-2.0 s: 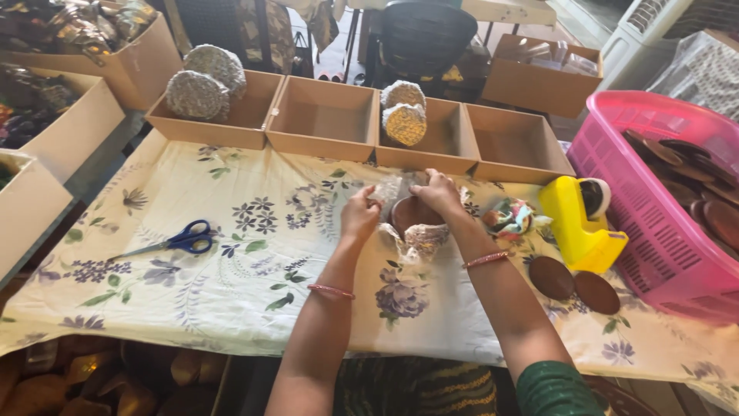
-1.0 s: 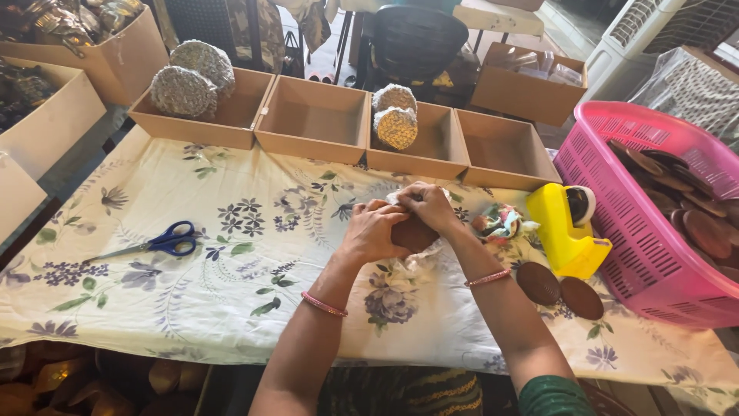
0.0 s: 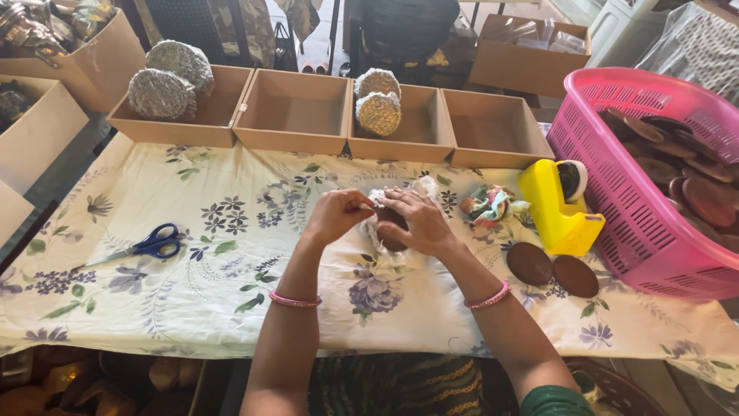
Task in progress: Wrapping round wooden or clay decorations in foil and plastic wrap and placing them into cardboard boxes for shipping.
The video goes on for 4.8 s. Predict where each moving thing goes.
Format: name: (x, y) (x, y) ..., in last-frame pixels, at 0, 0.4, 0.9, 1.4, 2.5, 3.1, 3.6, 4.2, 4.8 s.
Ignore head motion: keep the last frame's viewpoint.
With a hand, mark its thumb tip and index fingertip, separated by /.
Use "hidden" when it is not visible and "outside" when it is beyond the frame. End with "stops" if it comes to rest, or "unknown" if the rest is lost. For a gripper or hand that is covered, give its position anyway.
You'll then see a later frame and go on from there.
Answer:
round brown decoration in bubble wrap: (395, 222) (394, 220) (392, 216) (398, 207) (396, 208) (395, 207) (401, 208) (405, 205) (382, 203)
left hand: (371, 213)/(370, 206) (366, 181)/(368, 179) (370, 200)/(362, 192) (376, 202)/(372, 194) (380, 212)/(376, 203) (387, 206)/(374, 179) (385, 200)/(381, 187) (389, 204)/(390, 200) (378, 198)/(364, 183)
right hand: (385, 222)/(383, 200) (387, 251)/(382, 198) (401, 253)/(378, 207) (390, 245)/(386, 222) (405, 217)/(410, 213) (383, 203)/(392, 199) (405, 166)/(426, 146) (400, 170)/(406, 169) (384, 194)/(383, 189)

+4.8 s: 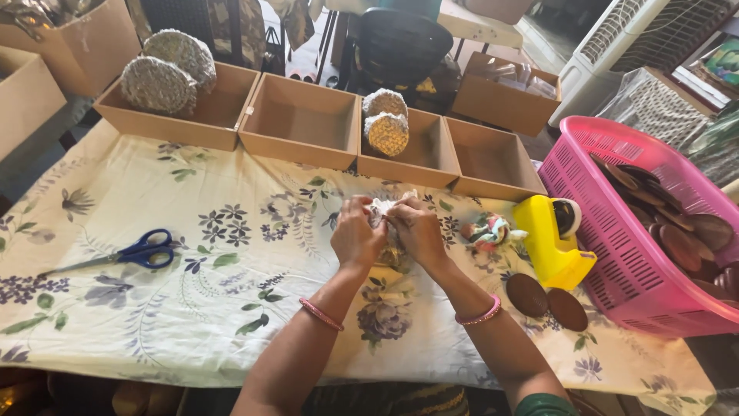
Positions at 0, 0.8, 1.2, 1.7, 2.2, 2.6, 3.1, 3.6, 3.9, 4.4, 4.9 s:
round brown decoration in bubble wrap: (388, 225) (386, 230) (388, 230) (388, 231) (386, 228) (386, 219) (388, 214) (384, 221) (382, 220) (382, 215) (379, 212)
left hand: (385, 220)/(371, 203) (383, 222)/(365, 206) (380, 221)/(370, 215) (379, 220)/(367, 203) (368, 207)/(362, 187) (359, 202)/(355, 194) (394, 236)/(388, 225) (406, 255)/(389, 226) (400, 257)/(389, 232) (402, 256)/(391, 231) (408, 251)/(391, 229)
right hand: (391, 217)/(390, 212) (387, 211)/(384, 205) (387, 218)/(382, 204) (385, 217)/(381, 209) (366, 258)/(377, 220) (384, 253)/(378, 219) (408, 243)/(390, 227) (364, 186)/(356, 167) (382, 194)/(381, 185) (400, 211)/(381, 208) (386, 186)/(393, 194)

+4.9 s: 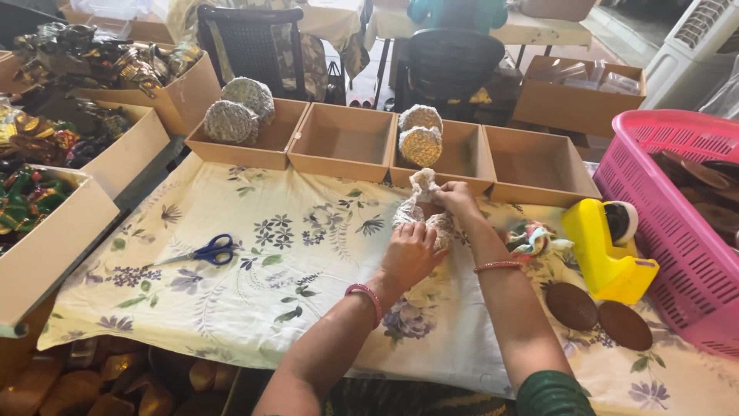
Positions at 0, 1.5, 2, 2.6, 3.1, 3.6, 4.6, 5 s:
left hand: (447, 253)/(431, 232) (446, 254)/(429, 240) (444, 254)/(436, 238) (442, 251)/(435, 236) (441, 251)/(429, 233) (441, 251)/(433, 234) (447, 248)/(448, 218) (449, 246)/(448, 227)
right hand: (432, 193)/(439, 201) (433, 212)/(430, 205) (443, 220)/(441, 217) (440, 226)/(437, 220) (438, 232)/(434, 228) (440, 238)/(438, 232) (659, 242)/(672, 248) (660, 240)/(650, 247)

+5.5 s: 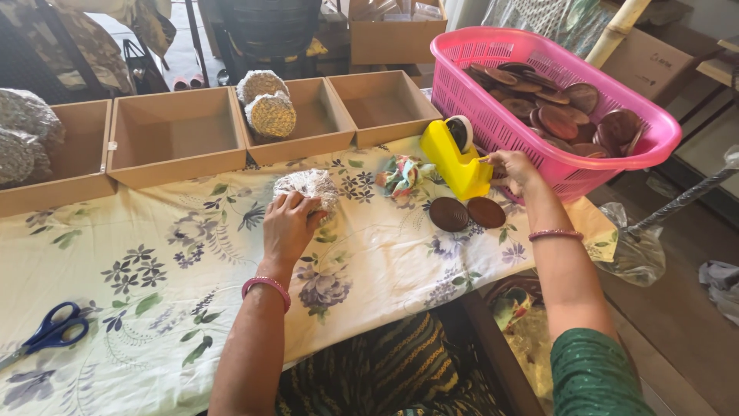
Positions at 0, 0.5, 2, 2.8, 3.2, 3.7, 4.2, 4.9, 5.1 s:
left hand: (325, 214)/(319, 202) (325, 211)/(317, 188) (329, 210)/(308, 191) (326, 208)/(304, 173) (330, 211)/(319, 200) (338, 210)/(313, 180) (334, 209)/(322, 191) stops
right hand: (492, 153)/(485, 160) (488, 178)/(490, 178) (313, 191)/(317, 172) (321, 201)/(340, 186) (325, 203)/(345, 196) (328, 178)/(321, 167) (323, 177)/(316, 168) (324, 183)/(315, 175) (339, 194)/(328, 177)

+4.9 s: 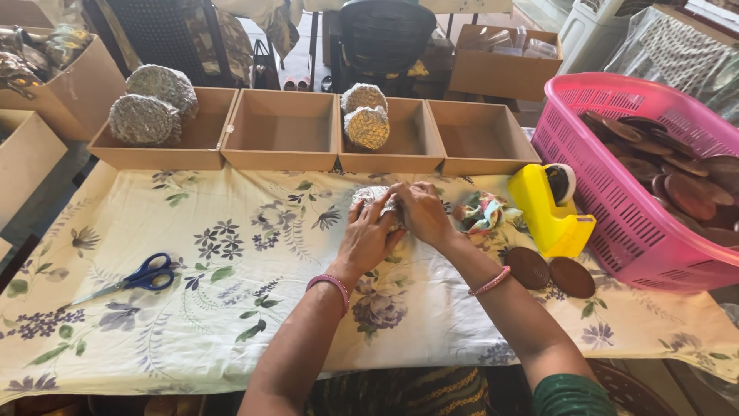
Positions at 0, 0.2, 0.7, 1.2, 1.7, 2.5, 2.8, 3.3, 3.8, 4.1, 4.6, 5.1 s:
right hand: (401, 201)/(393, 192) (413, 216)/(406, 197) (575, 202)/(579, 208) (587, 207)/(579, 212) (584, 220)/(577, 219) (441, 205)/(435, 206) (399, 197)/(399, 204) (389, 199)/(395, 202) (398, 200)/(403, 202) (402, 201)/(409, 204) (398, 202)/(417, 196) (412, 187)/(420, 196)

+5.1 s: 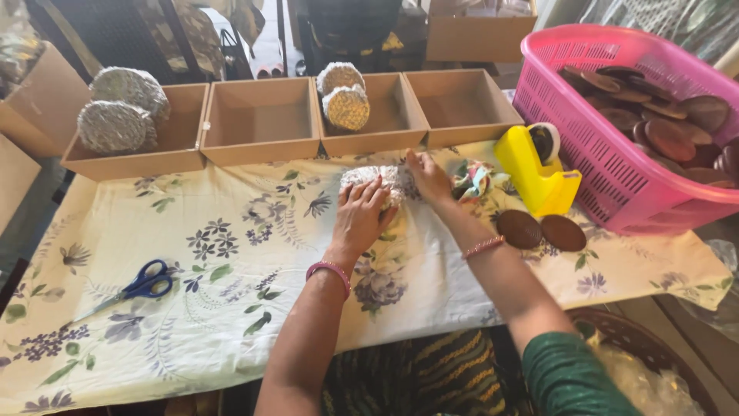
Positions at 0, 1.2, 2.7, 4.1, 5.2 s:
round brown decoration in bubble wrap: (372, 188) (355, 201) (184, 95) (192, 107) (189, 115)
left hand: (394, 209)/(387, 190) (323, 187)/(333, 189) (290, 236)/(288, 240) (293, 238)/(290, 243) (298, 232)/(297, 235)
right hand: (396, 168)/(405, 176) (384, 212)/(378, 187) (204, 92)/(203, 76) (194, 91)/(214, 85) (181, 109)/(198, 79)

